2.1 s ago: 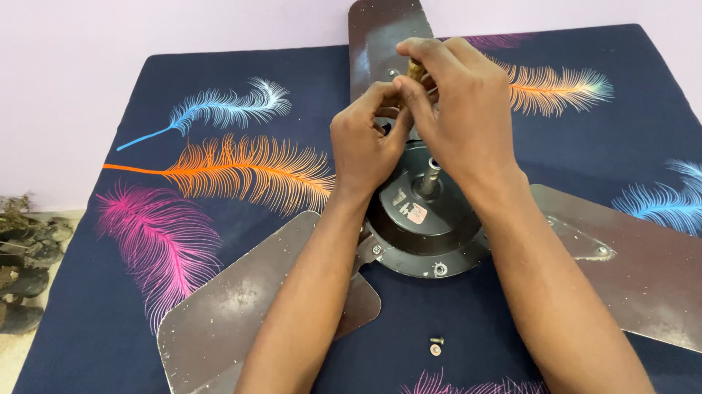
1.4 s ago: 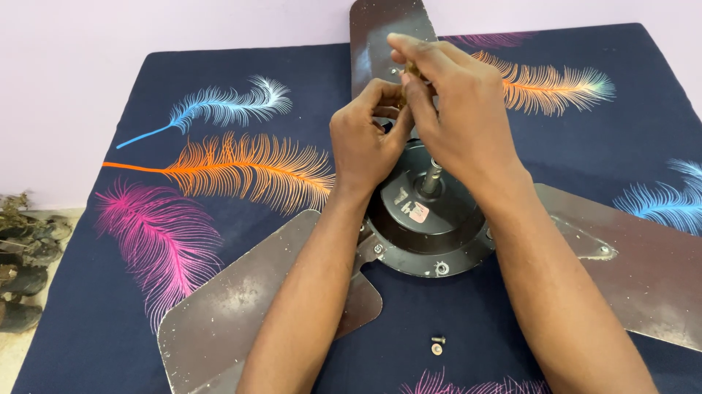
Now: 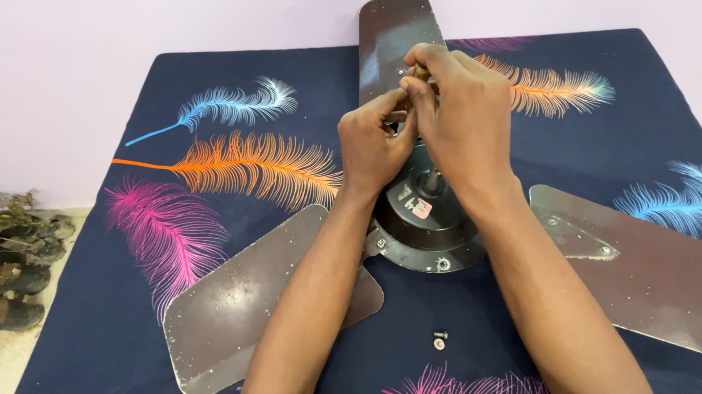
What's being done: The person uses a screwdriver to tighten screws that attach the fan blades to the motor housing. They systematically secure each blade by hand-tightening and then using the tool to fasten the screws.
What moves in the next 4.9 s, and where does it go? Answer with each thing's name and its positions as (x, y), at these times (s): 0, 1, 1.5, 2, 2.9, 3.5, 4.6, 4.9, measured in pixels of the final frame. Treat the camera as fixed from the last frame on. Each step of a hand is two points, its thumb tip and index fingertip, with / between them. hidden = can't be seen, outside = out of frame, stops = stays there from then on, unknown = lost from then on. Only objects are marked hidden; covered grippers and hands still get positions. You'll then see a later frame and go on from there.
yellow-handled screwdriver: (418, 74) (503, 59) (518, 133) (505, 222) (512, 244) (511, 257) hidden hidden
small silver screw: (441, 335) (441, 335) hidden hidden (455, 261) stops
left hand: (418, 104)/(413, 91) (448, 113)/(445, 88) (460, 309)/(453, 299) (442, 339)/(435, 330) (444, 260)/(439, 257) (436, 263)/(437, 250) (441, 265)/(444, 255) (443, 266)/(441, 251)
right hand: (406, 76)/(414, 56) (532, 37)/(521, 23) (521, 115)/(521, 99) (513, 223)/(527, 207) (528, 242)/(552, 222) (530, 258)/(545, 236) (455, 268)/(455, 252) (456, 268)/(461, 253)

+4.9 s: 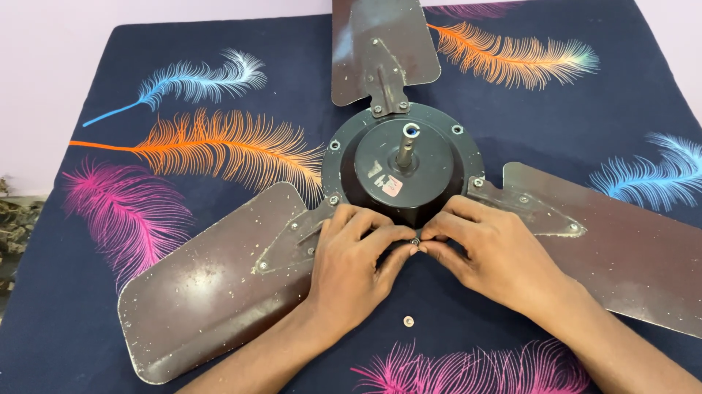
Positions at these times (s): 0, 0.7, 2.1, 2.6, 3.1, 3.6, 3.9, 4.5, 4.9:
left hand: (412, 249)/(410, 233) (406, 251)/(406, 235) (404, 260)/(409, 236) (405, 265)/(409, 242) stops

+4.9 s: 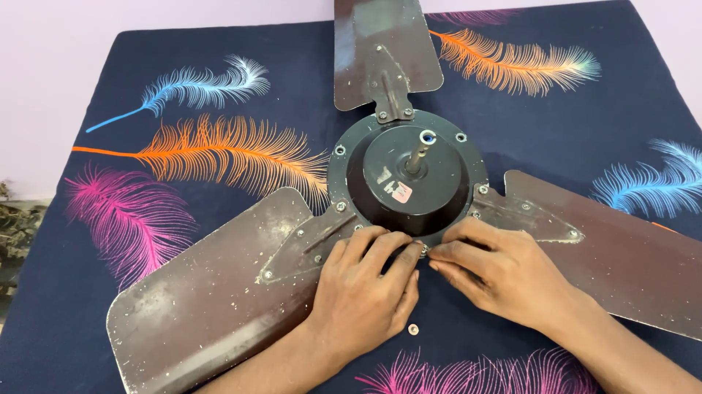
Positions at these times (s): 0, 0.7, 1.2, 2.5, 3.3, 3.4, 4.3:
yellow-handled screwdriver: hidden hidden hidden (480, 274) (473, 247) (474, 248) (464, 249)
right hand: (436, 269)/(436, 254) (441, 265)/(434, 246) (439, 269)/(436, 253) (482, 240)/(471, 216) (493, 238)/(506, 232) (495, 238)/(507, 233) (488, 250)/(492, 226)

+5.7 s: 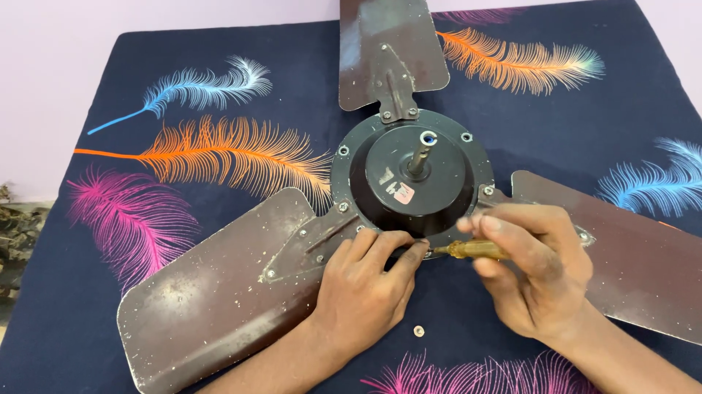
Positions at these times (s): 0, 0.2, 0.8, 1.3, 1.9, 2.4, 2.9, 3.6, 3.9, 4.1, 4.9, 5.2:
yellow-handled screwdriver: (469, 250) (470, 251) (466, 247) (466, 251) (460, 249) (458, 244) (442, 250) (451, 249) (468, 237) (472, 235) (444, 254) (445, 252)
right hand: (476, 255)/(494, 223) (470, 255)/(493, 222) (456, 246)/(474, 212) (475, 259)/(481, 223) (461, 253)/(470, 221) (466, 251)/(469, 219) (441, 258)/(449, 229) (446, 252)/(457, 219) (451, 240)/(477, 198) (457, 235)/(483, 197) (443, 257)/(453, 236) (438, 256)/(455, 230)

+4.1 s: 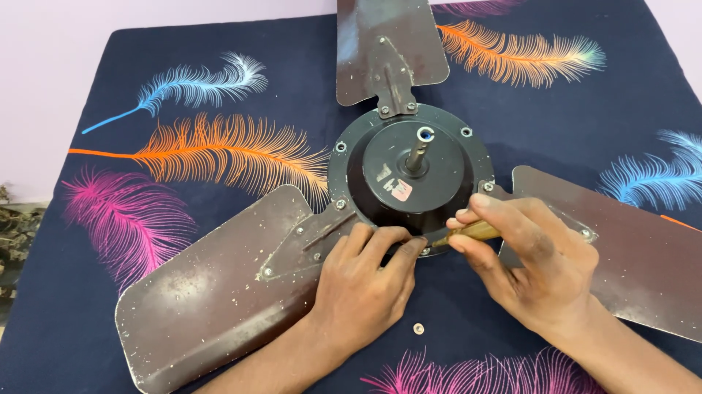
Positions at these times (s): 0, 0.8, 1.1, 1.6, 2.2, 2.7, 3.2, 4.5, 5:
yellow-handled screwdriver: (469, 232) (441, 251) (442, 249) (457, 247) (484, 240) (478, 244) (480, 245) (363, 100) (349, 103)
small silver screw: (418, 328) (418, 328) (418, 328) (418, 328) hidden hidden hidden (340, 155) (344, 153)
left hand: (409, 265)/(420, 240) (409, 264)/(420, 237) (411, 263)/(419, 241) (412, 264)/(418, 241) (435, 352)/(428, 327) (436, 336)/(444, 320) (437, 339)/(434, 323) (337, 152)/(336, 138) (339, 154)/(338, 140)
right hand: (454, 232)/(480, 193) (441, 254)/(450, 233) (436, 253)/(452, 226) (444, 253)/(475, 227) (471, 246)/(512, 210) (461, 248)/(504, 220) (464, 251)/(498, 214) (350, 111)/(360, 57) (338, 110)/(341, 56)

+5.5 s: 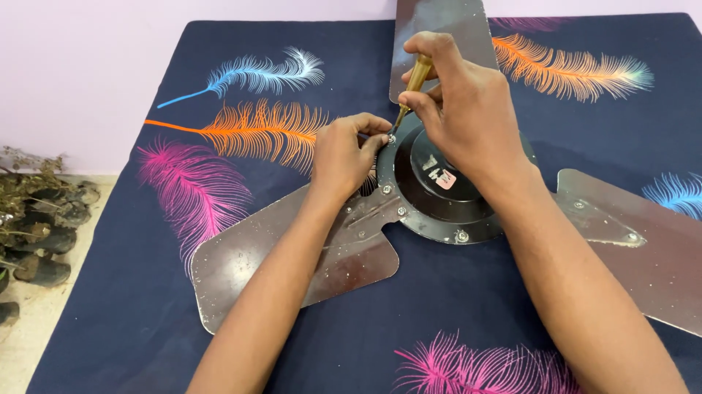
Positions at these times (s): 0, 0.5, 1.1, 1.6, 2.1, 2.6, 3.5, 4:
yellow-handled screwdriver: (414, 88) (413, 88) (412, 88) (413, 89) (410, 91) (405, 93) stops
left hand: (386, 136)/(387, 124) (386, 136)/(386, 128) (389, 137)/(386, 129) (388, 135)/(387, 127) (388, 136)/(387, 128) (386, 136)/(387, 129) (385, 138)/(385, 129) (370, 127)/(380, 119)
right hand: (400, 93)/(415, 45) (398, 95)/(412, 52) (396, 96)/(411, 50) (397, 95)/(409, 50) (407, 91)/(406, 49) (408, 88)/(398, 51) (416, 83)/(399, 59) (404, 90)/(397, 61)

